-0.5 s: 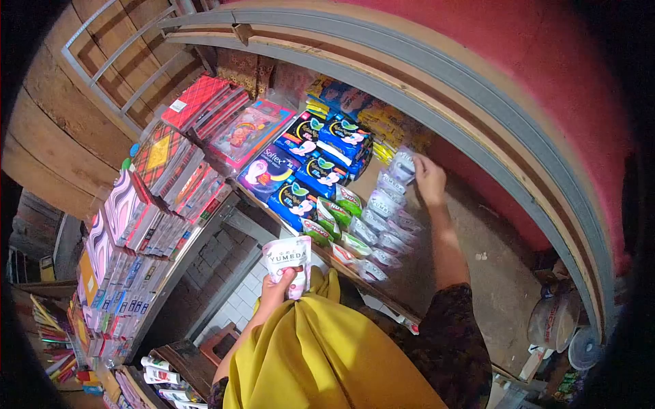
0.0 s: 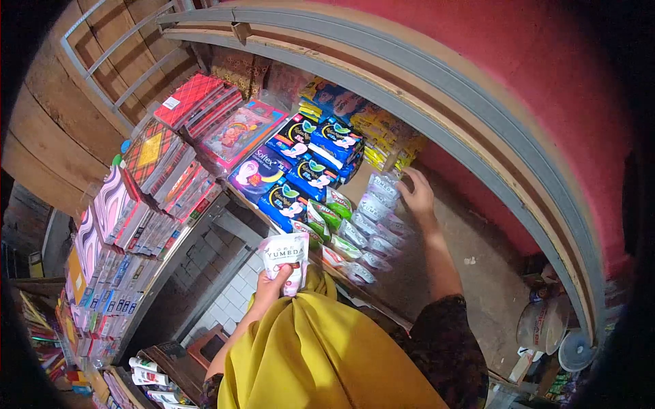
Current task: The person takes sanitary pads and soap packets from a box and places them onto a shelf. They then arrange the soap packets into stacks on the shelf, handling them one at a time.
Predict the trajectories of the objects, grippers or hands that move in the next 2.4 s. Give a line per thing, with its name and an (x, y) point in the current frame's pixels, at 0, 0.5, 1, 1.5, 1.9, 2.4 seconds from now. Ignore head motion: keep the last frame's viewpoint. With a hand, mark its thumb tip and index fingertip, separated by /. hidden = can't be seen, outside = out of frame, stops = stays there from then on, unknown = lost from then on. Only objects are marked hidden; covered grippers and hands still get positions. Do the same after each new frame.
white and pink Yumeda soap pouch: (285, 262) (290, 260) (284, 258) (301, 251) (372, 223) (411, 215)
left hand: (287, 267)/(291, 263) (291, 264)/(296, 262) (284, 263)/(289, 260) (300, 259)/(305, 257) (296, 256)/(303, 244) (297, 255)/(308, 249)
right hand: (399, 182)/(404, 172) (396, 190)/(401, 187) (398, 192)/(401, 190) (313, 239)/(306, 220) (402, 221)/(401, 214) (419, 216)/(423, 213)

